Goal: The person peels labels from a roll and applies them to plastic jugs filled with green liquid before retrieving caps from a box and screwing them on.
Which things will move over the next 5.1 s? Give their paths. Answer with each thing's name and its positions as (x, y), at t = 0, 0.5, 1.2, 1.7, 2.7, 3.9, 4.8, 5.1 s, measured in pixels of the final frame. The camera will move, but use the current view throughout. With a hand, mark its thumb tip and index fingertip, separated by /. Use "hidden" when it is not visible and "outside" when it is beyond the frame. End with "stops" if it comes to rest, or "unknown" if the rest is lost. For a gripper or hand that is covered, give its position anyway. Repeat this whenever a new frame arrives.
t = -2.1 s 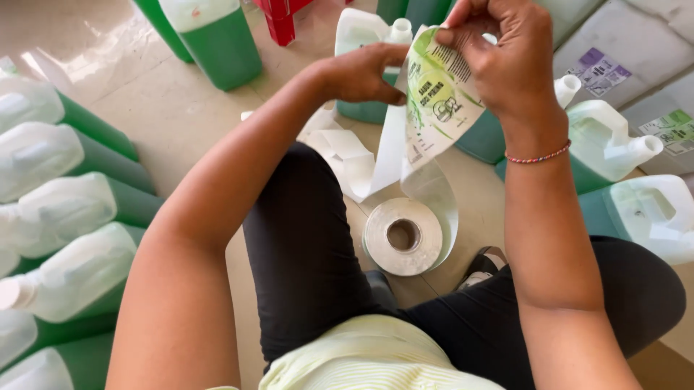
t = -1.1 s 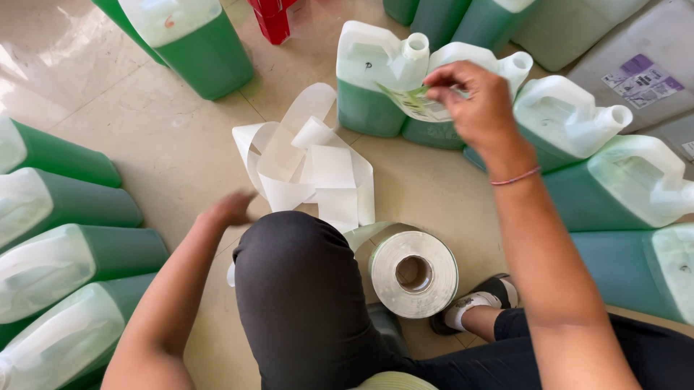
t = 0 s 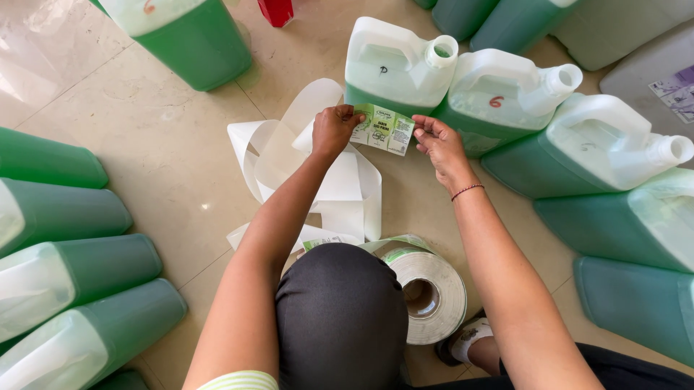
green and white label: (383, 129) (384, 125) (388, 121) (385, 120) (368, 167) (375, 127) (380, 121) (381, 122)
left hand: (362, 117)/(354, 117) (366, 112)/(356, 116) (366, 109)/(348, 109) (357, 124)/(358, 112) (350, 137)/(366, 130) (351, 118)/(347, 120) (356, 109)/(347, 114) (358, 119)/(352, 116)
right hand: (417, 132)/(414, 120) (416, 131)/(413, 120) (416, 131)/(414, 120) (410, 137)/(411, 120) (384, 156)/(385, 152) (405, 135)/(406, 125) stops

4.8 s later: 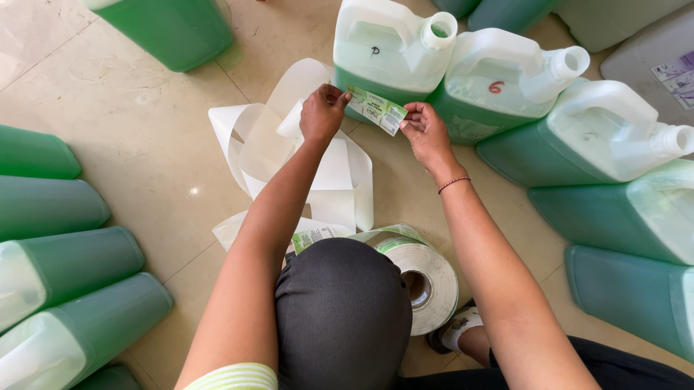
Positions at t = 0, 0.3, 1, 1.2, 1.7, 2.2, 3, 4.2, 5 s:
green and white label: (312, 237) (312, 237) (312, 237) (312, 237) (312, 237) (312, 237) hidden hidden (356, 197)
white label backing strip: (323, 171) (323, 171) (323, 171) (323, 171) (323, 171) (323, 171) (323, 171) (311, 204) (346, 161)
left hand: (350, 95)/(340, 99) (352, 105)/(345, 102) (369, 110)/(368, 110) (378, 113)/(377, 113) (382, 123)/(386, 121) (378, 119)/(381, 124) (412, 139)/(423, 134) (295, 237)/(297, 220) (323, 185)/(330, 177)
right hand: (402, 123)/(406, 110) (401, 124)/(406, 109) (403, 124)/(407, 108) (405, 124)/(407, 107) (404, 124)/(408, 106) (404, 132)/(405, 115) (426, 173)/(429, 156) (349, 233)/(345, 223) (384, 154)/(380, 140)

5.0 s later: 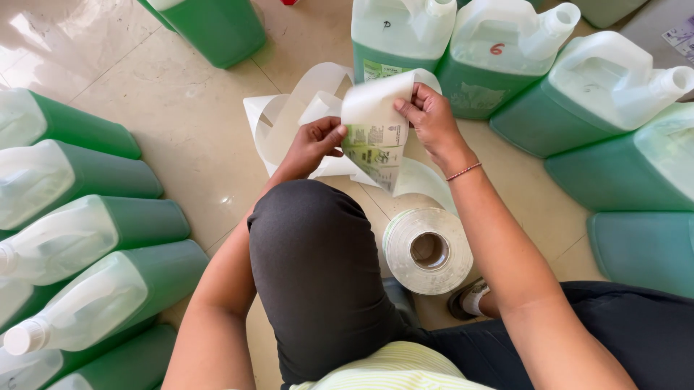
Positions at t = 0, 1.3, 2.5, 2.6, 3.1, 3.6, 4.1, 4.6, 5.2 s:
green and white label: (372, 135) (366, 171) (391, 144) (403, 138) (459, 121) (476, 113) (479, 102) (481, 97) (484, 96)
white label backing strip: (363, 114) (339, 127) (318, 143) (319, 126) stops
left hand: (344, 129)/(350, 127) (346, 134)/(352, 141) (287, 186)/(279, 198) (279, 180)/(258, 172) (424, 112)/(423, 107) (459, 104)/(449, 94) (462, 93)/(451, 90) (469, 83)/(455, 84) (477, 80)/(456, 86)
right hand: (395, 100)/(392, 90) (360, 148)/(362, 138) (410, 116)/(416, 110) (425, 112)/(433, 100) (497, 113)/(500, 108) (515, 108)/(518, 105) (514, 102)/(516, 98) (514, 99)/(515, 94) (515, 101)/(519, 91)

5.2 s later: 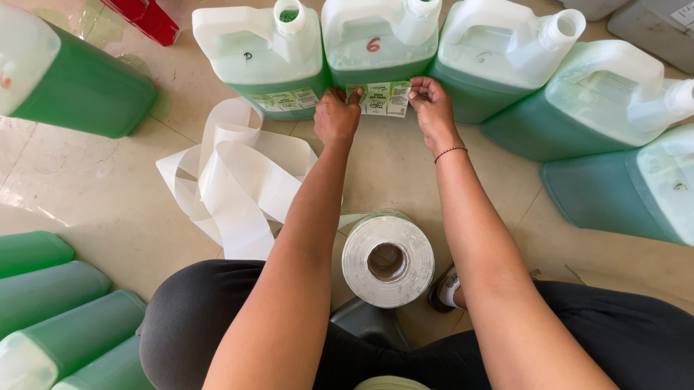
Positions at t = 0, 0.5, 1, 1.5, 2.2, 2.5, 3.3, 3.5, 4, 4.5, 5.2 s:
white label backing strip: (237, 179) (237, 179) (237, 179) (237, 179) (237, 179) (237, 179) (269, 175) (254, 196) (255, 212) (290, 150) (312, 142)
left hand: (360, 91)/(344, 102) (375, 100)/(373, 99) (386, 99)/(382, 103) (402, 98)/(398, 99) (365, 105)/(371, 102) (340, 103)/(338, 100) (253, 132)/(257, 125) (187, 137)/(187, 126) (214, 200)/(195, 198) (258, 170)/(266, 141) (303, 155)/(307, 137)
right hand: (410, 94)/(410, 82) (412, 96)/(412, 86) (412, 97)/(412, 83) (411, 99)/(414, 81) (388, 105)/(383, 95) (372, 102)/(363, 97) (342, 95)/(337, 87) (294, 149)/(289, 140) (256, 250)/(238, 241) (302, 119)/(290, 102) (277, 127)/(274, 91)

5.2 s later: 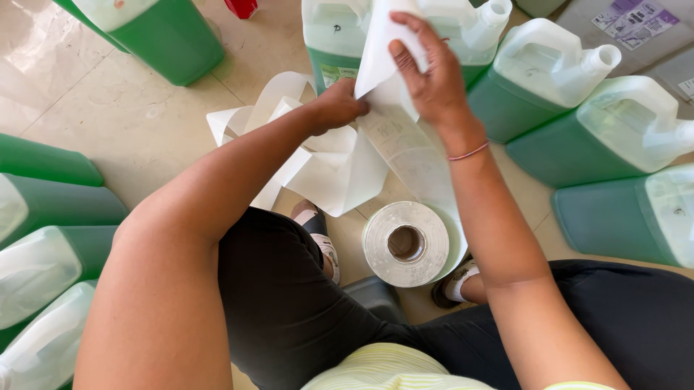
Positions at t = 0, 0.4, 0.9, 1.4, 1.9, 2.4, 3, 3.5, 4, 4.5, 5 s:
green and white label: hidden hidden hidden (397, 142) (392, 124) (396, 128) (374, 117) (371, 128) (369, 129) (366, 136) (355, 118)
white label backing strip: (374, 103) (377, 107) (330, 84) (372, 107) (367, 88) (372, 91) (361, 86) (365, 89) (363, 91) (350, 110) (308, 132)
left hand: (367, 109)/(373, 97) (370, 137)/(379, 122) (389, 121)/(399, 110) (380, 100)/(392, 94) (371, 91)/(375, 66) (393, 111)/(382, 96) (372, 86)/(373, 83) (373, 104)/(383, 92) (367, 106)/(379, 93) (357, 107)/(356, 102) (298, 140)/(281, 118)
right hand: (392, 46)/(394, 21) (383, 31)/(389, 6) (348, 75)/(322, 47) (437, 62)/(424, 75) (384, 97)/(383, 80) (398, 91)/(389, 83) (389, 109)/(382, 89) (386, 111)/(385, 101) (387, 111)/(381, 103) (383, 120)/(379, 114) (390, 95)/(388, 89)

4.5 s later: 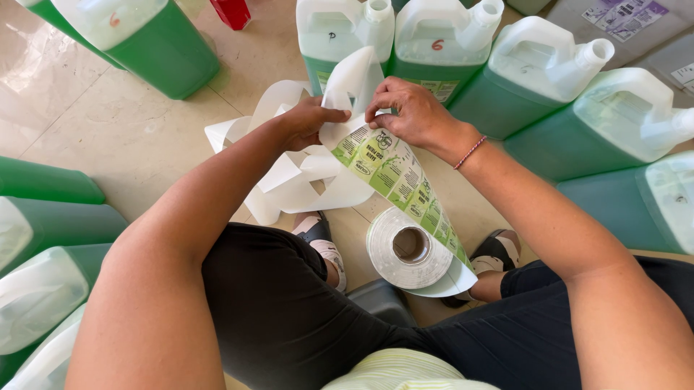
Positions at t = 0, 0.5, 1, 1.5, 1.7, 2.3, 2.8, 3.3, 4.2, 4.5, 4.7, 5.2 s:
green and white label: (359, 142) (347, 125) (392, 43) (454, 114) (472, 150) (502, 137) (502, 121) (501, 118) (504, 112) (507, 111) (509, 110) (505, 104)
white label backing strip: (343, 117) (302, 141) (297, 140) stops
left hand: (349, 114)/(348, 109) (293, 149)/(275, 129) (382, 116)/(374, 87) (457, 108)/(457, 95) (474, 144)/(476, 135) (488, 123)/(488, 109) (486, 104)/(478, 98) (487, 100)/(477, 97) (493, 109)/(482, 108) (500, 114)/(500, 108) (501, 108)/(498, 108) (509, 119)/(511, 121)
right hand: (375, 126)/(370, 120) (380, 101)/(377, 95) (441, 22)/(445, 19) (489, 117)/(499, 105) (502, 125)/(485, 128) (520, 138)/(518, 137) (526, 124)/(528, 121) (527, 123)/(527, 121) (528, 122)/(528, 118) stops

